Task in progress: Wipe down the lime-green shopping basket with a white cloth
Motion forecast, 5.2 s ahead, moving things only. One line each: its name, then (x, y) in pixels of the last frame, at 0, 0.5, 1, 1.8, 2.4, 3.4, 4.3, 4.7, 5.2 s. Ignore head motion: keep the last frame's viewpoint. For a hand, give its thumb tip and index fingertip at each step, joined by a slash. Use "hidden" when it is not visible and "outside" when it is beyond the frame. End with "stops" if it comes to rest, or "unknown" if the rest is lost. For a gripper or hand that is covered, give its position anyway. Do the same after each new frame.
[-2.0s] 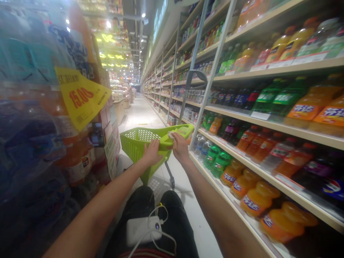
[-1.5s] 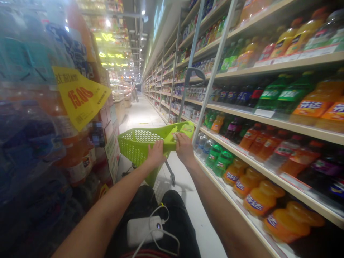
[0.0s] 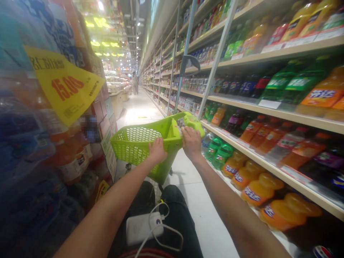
white patterned cloth: hidden hidden hidden hidden hidden (162, 142) (151, 144) hidden hidden
left hand: (165, 153)/(163, 138) (160, 155)/(159, 139) (157, 155)/(155, 140) (152, 156)/(151, 143) (164, 148)/(165, 138) (159, 145)/(161, 139) (151, 145)/(151, 144) (134, 149)/(137, 143) (120, 148)/(123, 141)
right hand: (184, 136)/(180, 130) (179, 138)/(173, 132) (180, 138)/(175, 132) (167, 143)/(162, 138) (159, 142)/(161, 133) (164, 143)/(164, 135) (166, 146)/(165, 137) (166, 146)/(165, 139) (164, 146)/(163, 139)

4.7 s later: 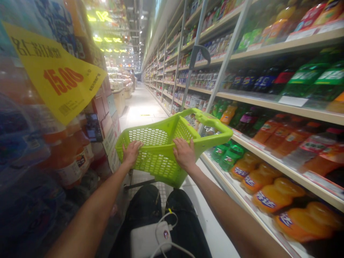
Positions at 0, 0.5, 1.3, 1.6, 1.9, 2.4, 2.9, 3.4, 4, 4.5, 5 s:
left hand: (137, 150)/(141, 143) (122, 148)/(126, 141) (129, 149)/(133, 143) (125, 151)/(129, 142) (141, 152)/(146, 141) (149, 151)/(155, 141) (143, 150)/(148, 140) (152, 150)/(159, 140) (145, 148)/(149, 138) (160, 153)/(159, 138) (147, 155)/(151, 141)
right hand: (174, 147)/(173, 140) (172, 147)/(170, 140) (174, 148)/(174, 142) (174, 148)/(174, 141) (174, 148)/(173, 141) (173, 149)/(172, 141) (173, 150)/(172, 141) (171, 151)/(171, 140) (172, 152)/(171, 142) (161, 152)/(160, 140) (155, 146)/(152, 140)

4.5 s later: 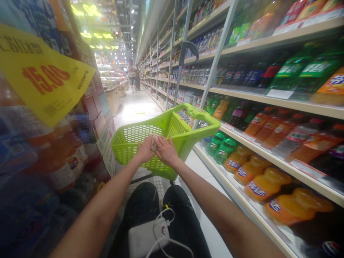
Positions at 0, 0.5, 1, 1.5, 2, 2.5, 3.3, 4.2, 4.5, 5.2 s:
white patterned cloth: (154, 145) (158, 141) (162, 136) (189, 127) (193, 133) (172, 154) (166, 154) (160, 164) (161, 162) (153, 158)
left hand: (155, 151)/(153, 136) (142, 153)/(146, 140) (145, 155)/(147, 140) (144, 154)/(147, 139) (145, 155)/(147, 141) (168, 161)/(166, 151) (162, 161)/(165, 158) (165, 163)/(159, 153) unknown
right hand: (156, 149)/(154, 138) (150, 144)/(147, 138) (164, 143)/(160, 136) (191, 132)/(186, 127) (192, 138)/(190, 132) (175, 159)/(173, 151) (165, 158)/(163, 153) (164, 164)/(166, 160) (165, 165)/(166, 165) (157, 171)/(157, 156)

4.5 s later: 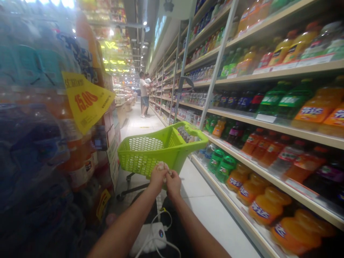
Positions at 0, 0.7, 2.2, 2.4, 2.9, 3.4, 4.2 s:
white patterned cloth: (163, 169) (156, 166) hidden hidden hidden hidden hidden
right hand: (166, 172)/(167, 172) (159, 177)/(160, 165) (167, 165)/(163, 159) (164, 172)/(159, 167) (152, 166)/(147, 162) (126, 161)/(122, 156) (127, 166)/(123, 162)

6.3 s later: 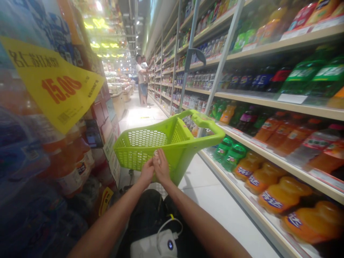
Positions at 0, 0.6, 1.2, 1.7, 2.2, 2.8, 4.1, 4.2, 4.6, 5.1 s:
white patterned cloth: (156, 156) (184, 141) (186, 144) (190, 142) hidden hidden (178, 154) (177, 158) (178, 170) (180, 167)
left hand: (158, 165)/(160, 157) (153, 171)/(156, 160) (159, 169)/(164, 155) (162, 163)/(163, 146) (163, 162)/(163, 146) (165, 163)/(163, 146) (163, 141)/(161, 140) (164, 143)/(160, 139) (171, 167)/(170, 160) (178, 183)/(177, 160)
right hand: (155, 159)/(157, 148) (185, 152)/(177, 143) (189, 157)/(182, 146) (191, 153)/(187, 142) (175, 143)/(173, 136) (182, 137)/(179, 134) (187, 143)/(185, 139) (188, 142)/(184, 138) (190, 149)/(189, 146) (185, 149)/(183, 147)

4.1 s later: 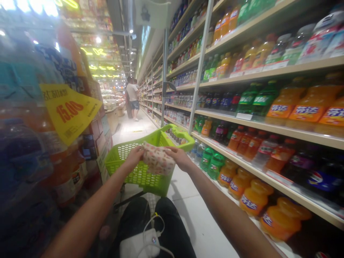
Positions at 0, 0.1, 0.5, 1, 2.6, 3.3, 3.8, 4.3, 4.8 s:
white patterned cloth: (159, 159) (158, 163) (159, 172) (158, 168) hidden hidden hidden (174, 141) hidden
left hand: (147, 150)/(146, 149) (148, 151)/(146, 148) (152, 168)/(152, 164) (157, 180)/(157, 163) (153, 156)/(156, 155) (150, 169)/(148, 155) (148, 171)/(149, 156) (145, 171)/(145, 156) (143, 170)/(141, 157)
right hand: (165, 150)/(164, 148) (164, 149)/(163, 147) (168, 155)/(167, 153) (161, 154)/(161, 153) (149, 174)/(146, 160) (173, 149)/(169, 142) (170, 147)/(168, 141) (174, 146)/(172, 141) (164, 151)/(162, 146)

